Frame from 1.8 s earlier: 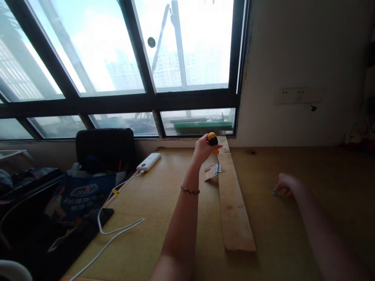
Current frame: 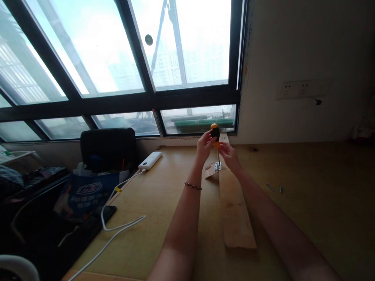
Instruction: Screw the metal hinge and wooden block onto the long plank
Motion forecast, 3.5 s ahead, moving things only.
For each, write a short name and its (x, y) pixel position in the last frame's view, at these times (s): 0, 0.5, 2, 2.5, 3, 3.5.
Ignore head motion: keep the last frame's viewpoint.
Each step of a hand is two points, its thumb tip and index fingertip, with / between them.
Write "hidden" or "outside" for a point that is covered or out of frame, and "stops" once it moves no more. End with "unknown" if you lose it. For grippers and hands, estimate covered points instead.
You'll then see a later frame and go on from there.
yellow and black screwdriver: (217, 144) (220, 144) (221, 143) (216, 144) (224, 133) (222, 141)
left hand: (217, 138)/(214, 131) (223, 143)/(221, 139) (209, 173)/(212, 161) (210, 174)/(216, 162) (209, 175)/(216, 163) (210, 176)/(213, 164)
right hand: (218, 148)/(218, 143) (218, 149)/(220, 144) (216, 142)/(220, 142) (213, 141)/(216, 139) (221, 136)/(225, 132) (220, 142)/(224, 138)

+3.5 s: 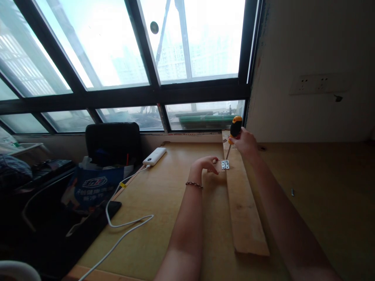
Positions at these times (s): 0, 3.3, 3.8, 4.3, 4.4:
yellow and black screwdriver: (232, 138) (213, 200) (213, 200) (231, 218) (252, 241)
metal hinge with small wooden block: (221, 165) (226, 172) stops
left hand: (218, 175)/(219, 162) (212, 181)/(214, 182) (212, 181)/(213, 182) (221, 186)/(226, 186) (231, 193)/(236, 197)

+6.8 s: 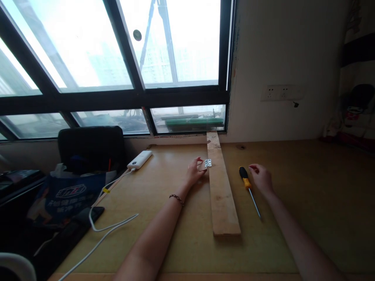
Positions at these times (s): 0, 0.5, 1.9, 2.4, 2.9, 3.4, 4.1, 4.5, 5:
thin dark screw: (250, 166) (211, 157) (206, 163) (207, 163) (206, 163) (206, 163) hidden hidden hidden
short silver screw: (263, 183) (263, 183) (263, 183) (263, 183) (263, 183) (263, 183) (263, 183) (259, 175) (252, 166)
right hand: (250, 168)/(249, 168) (211, 157)/(213, 156) (206, 165)/(207, 165) (207, 165)/(207, 165) (206, 165)/(206, 165) (206, 166)/(207, 164) (251, 162)/(254, 167) (262, 182)/(265, 185) (250, 169)/(250, 169)

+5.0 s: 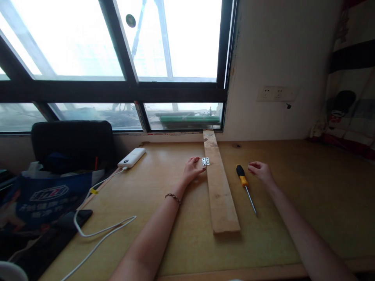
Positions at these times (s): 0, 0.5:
short silver screw: (250, 164) (210, 159)
right hand: (247, 167)/(247, 167) (210, 160)/(209, 160)

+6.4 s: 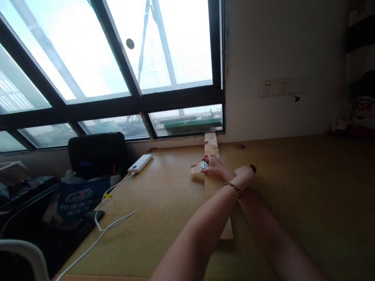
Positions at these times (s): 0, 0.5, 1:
yellow and black screwdriver: (251, 170) (198, 137) (187, 165)
left hand: (256, 180)/(253, 175) (209, 132)/(205, 136) (194, 167)/(191, 168)

